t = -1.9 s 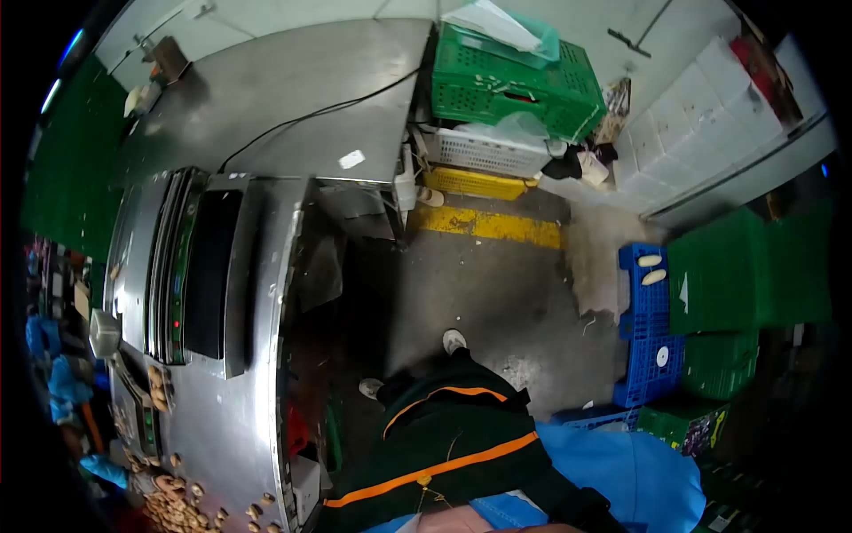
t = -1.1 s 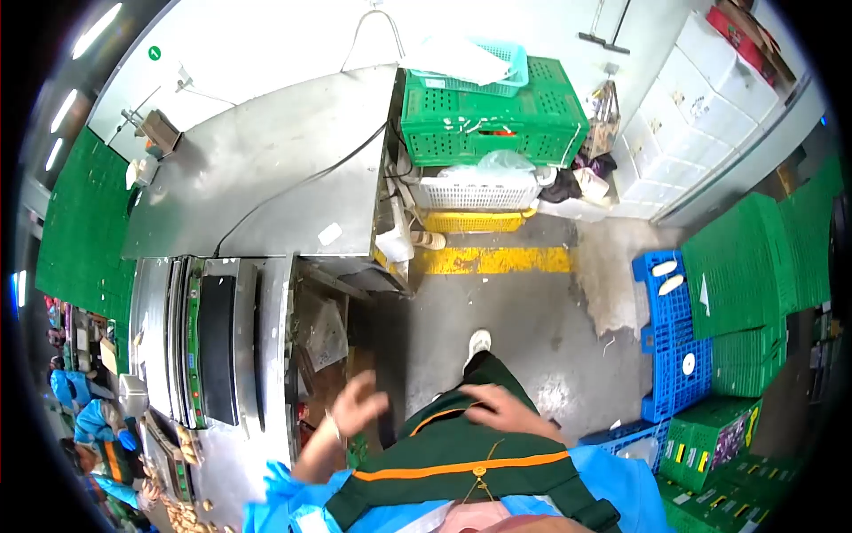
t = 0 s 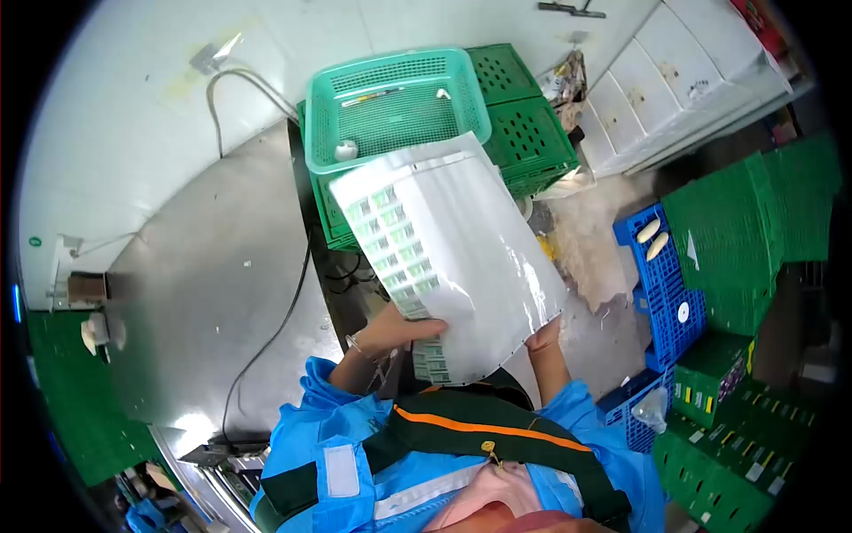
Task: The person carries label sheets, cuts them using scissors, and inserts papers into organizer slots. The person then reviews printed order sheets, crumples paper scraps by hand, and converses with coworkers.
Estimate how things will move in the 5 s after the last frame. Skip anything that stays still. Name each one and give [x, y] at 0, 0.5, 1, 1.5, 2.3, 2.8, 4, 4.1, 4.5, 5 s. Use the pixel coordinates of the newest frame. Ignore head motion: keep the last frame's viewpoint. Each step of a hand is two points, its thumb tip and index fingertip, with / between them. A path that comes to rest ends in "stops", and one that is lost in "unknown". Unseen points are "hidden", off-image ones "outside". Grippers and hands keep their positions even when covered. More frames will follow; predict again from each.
partly used green label sheet: [450, 253] [667, 422] [663, 489] outside outside outside outside hidden hidden outside
full green label sheets with white backing: [450, 247] [671, 428] [665, 495] outside outside outside hidden hidden hidden hidden
left hand: [441, 321]/[443, 290] [645, 440]/[655, 420] [674, 471]/[692, 455] outside outside outside outside unknown
right hand: [562, 292]/[535, 275] [620, 477]/[619, 464] [624, 522]/[623, 518] outside outside outside unknown

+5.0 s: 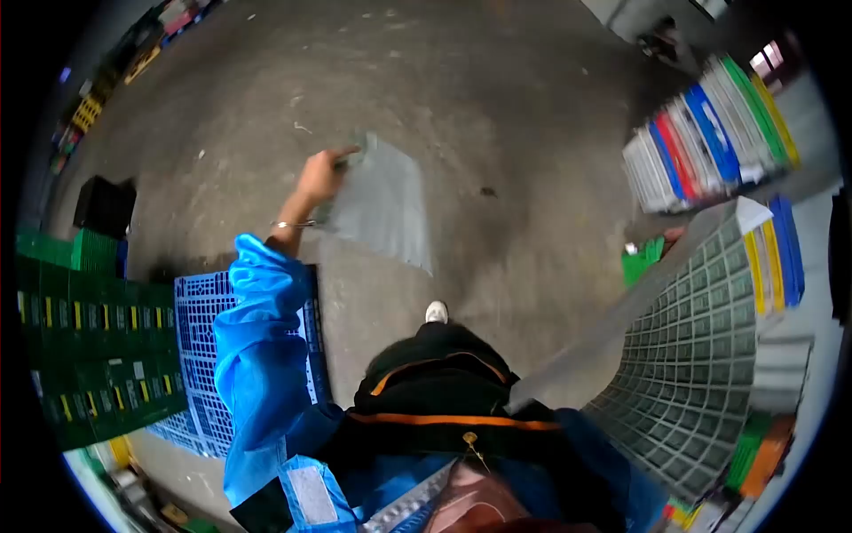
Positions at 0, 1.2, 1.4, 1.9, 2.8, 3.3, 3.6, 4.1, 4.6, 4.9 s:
partly used green label sheet: [379, 203] outside outside outside outside outside stops
full green label sheets with white backing: [672, 346] outside outside outside outside outside outside outside stops
left hand: [341, 173]/[356, 154] outside outside outside outside outside outside outside outside outside
right hand: [659, 249]/[664, 219] outside outside outside outside outside outside outside outside outside

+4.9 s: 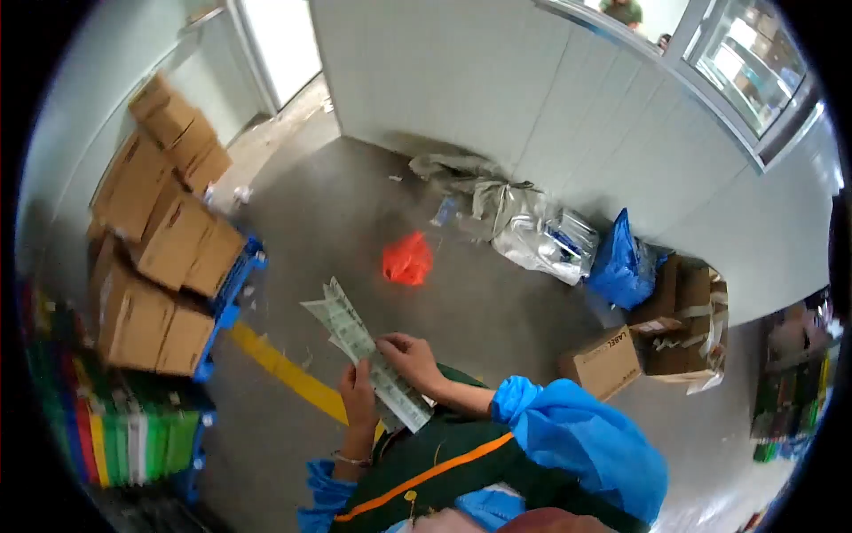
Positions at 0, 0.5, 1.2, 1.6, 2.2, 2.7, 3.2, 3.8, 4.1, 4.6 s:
partly used green label sheet: [362, 353] hidden hidden [271, 17] outside outside outside [481, 0] [490, 7] [491, 4]
full green label sheets with white backing: [370, 357] [304, 121] [271, 57] [269, 22] [312, 8] outside outside [474, 1] [489, 8] [486, 5]
left hand: [361, 361]/[370, 359] [272, 144]/[276, 147] [251, 56]/[252, 57] [253, 28]/[254, 27] outside outside outside outside [497, 3]/[495, 4] [501, 1]/[498, 1]
right hand: [382, 344]/[380, 340] [278, 133]/[280, 131] [277, 65]/[297, 56] [289, 30]/[301, 29] [323, 16]/[328, 18] outside outside [429, 10]/[428, 12] [427, 21]/[428, 21] [434, 1]/[432, 1]

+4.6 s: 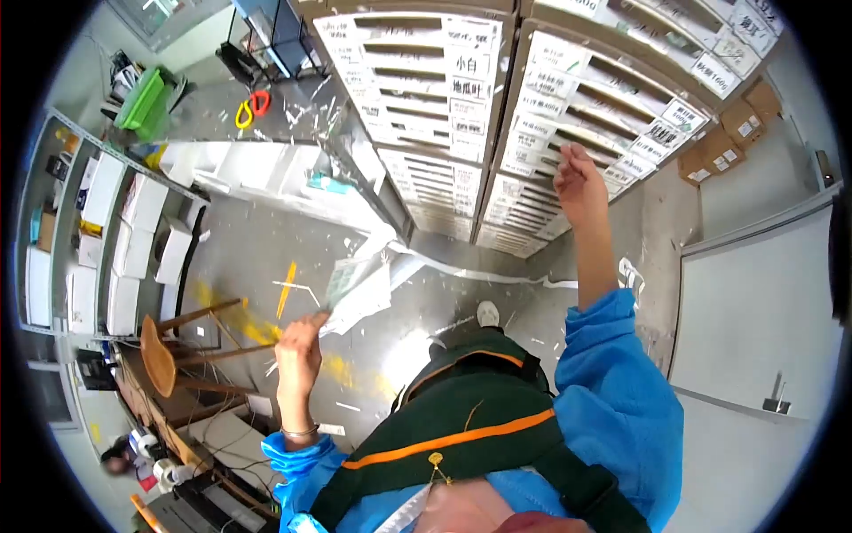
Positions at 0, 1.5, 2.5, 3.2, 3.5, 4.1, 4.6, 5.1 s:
partly used green label sheet: [357, 286] [440, 115] [231, 178] [248, 178] [247, 209] [252, 222] [238, 222] [239, 319]
full green label sheets with white backing: [379, 273] [672, 197] [638, 148] [647, 150] [673, 148] [621, 102] [611, 93] [611, 93]
left hand: [311, 338]/[323, 320] [353, 73]/[368, 48] [166, 215]/[161, 199] [178, 227]/[176, 214] [179, 250]/[179, 241] [189, 265]/[189, 255] [196, 271]/[189, 282] [212, 348]/[211, 344]
right hand: [572, 162]/[571, 147] [768, 246]/[749, 227] [736, 149]/[734, 128] [694, 237]/[687, 177] [722, 248]/[712, 207] [634, 155]/[632, 99] [454, 175]/[459, 76] [254, 236]/[255, 226]

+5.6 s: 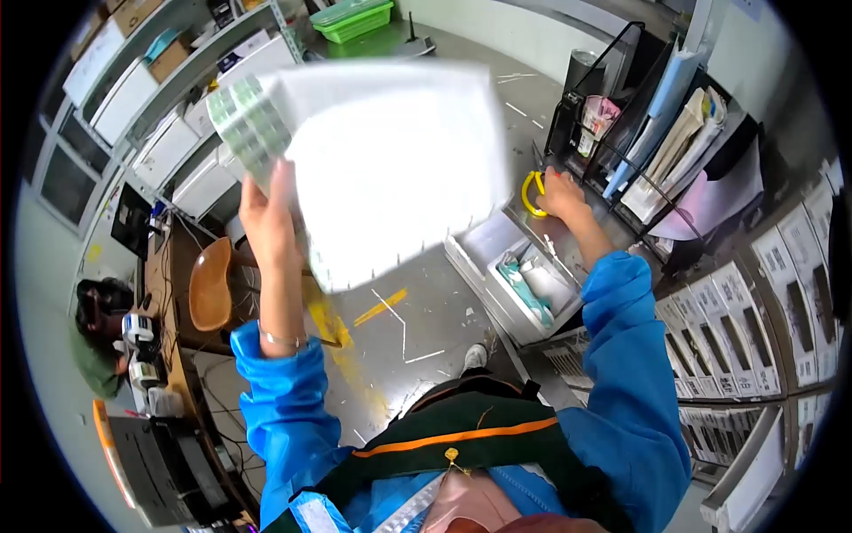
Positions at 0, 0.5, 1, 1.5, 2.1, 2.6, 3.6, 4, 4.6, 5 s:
partly used green label sheet: [373, 167] [461, 115] [449, 114] [454, 124] [459, 131] [454, 132] [458, 140] [461, 139] [452, 143] [449, 146]
scissors with red and yellow handles: [538, 187] [546, 257] [439, 192] [434, 192] [443, 181] [454, 180] [463, 196] [473, 199] [466, 185] [472, 179]
left hand: [288, 172]/[286, 161] [418, 116]/[408, 112] [420, 147]/[426, 158] [428, 156]/[433, 162] [427, 167]/[431, 172] [429, 151]/[437, 159] [438, 160]/[446, 167] [439, 164]/[447, 175] [441, 133]/[445, 134] [443, 137]/[447, 140]
right hand: [542, 200]/[552, 173] [523, 268]/[536, 241] [431, 192]/[435, 196] [424, 184]/[435, 188] [444, 169]/[437, 183] [441, 176]/[453, 179] [457, 177]/[454, 198] [463, 184]/[462, 202] [456, 172]/[458, 180] [458, 166]/[465, 173]

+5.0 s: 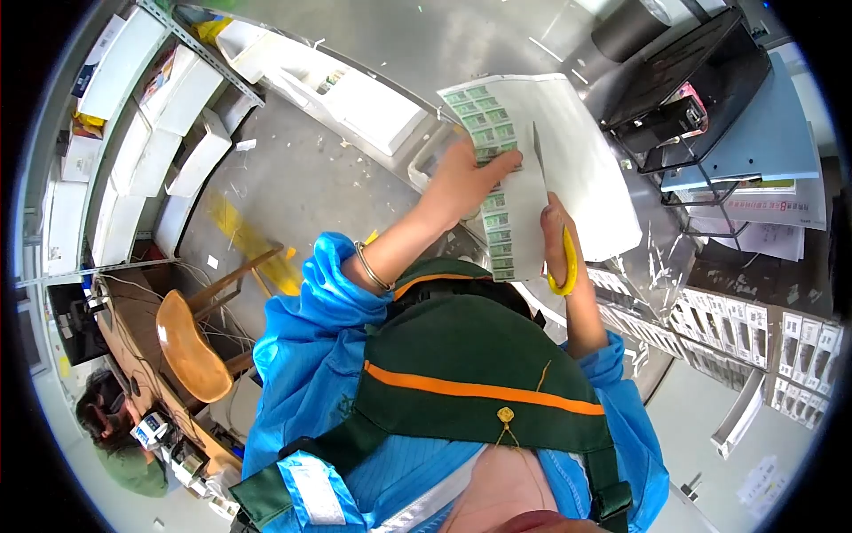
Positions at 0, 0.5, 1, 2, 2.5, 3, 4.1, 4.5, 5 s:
partly used green label sheet: [526, 173] [512, 170] [501, 166] [367, 70] [701, 402] [724, 484] hidden hidden hidden
scissors with red and yellow handles: [552, 213] [553, 193] [551, 176] [487, 45] [531, 69] stops
shallow white organizer drawer: [739, 414] [739, 414] [739, 414] [739, 414] [739, 414] [739, 414] [755, 431] [755, 421] [747, 465]
left hand: [517, 158]/[511, 151] [522, 186]/[521, 177] [513, 154]/[510, 141] [351, 73]/[376, 64] [654, 453]/[673, 451] [711, 489]/[720, 495] [731, 437]/[730, 431] [635, 467]/[634, 456] [538, 420]/[538, 406]
right hand: [543, 207]/[532, 194] [546, 190]/[536, 164] [544, 151]/[528, 161] [500, 53]/[499, 41] [656, 436]/[668, 424] [729, 482]/[737, 469] [735, 415]/[750, 419] [736, 393]/[751, 398] [590, 211]/[631, 176]

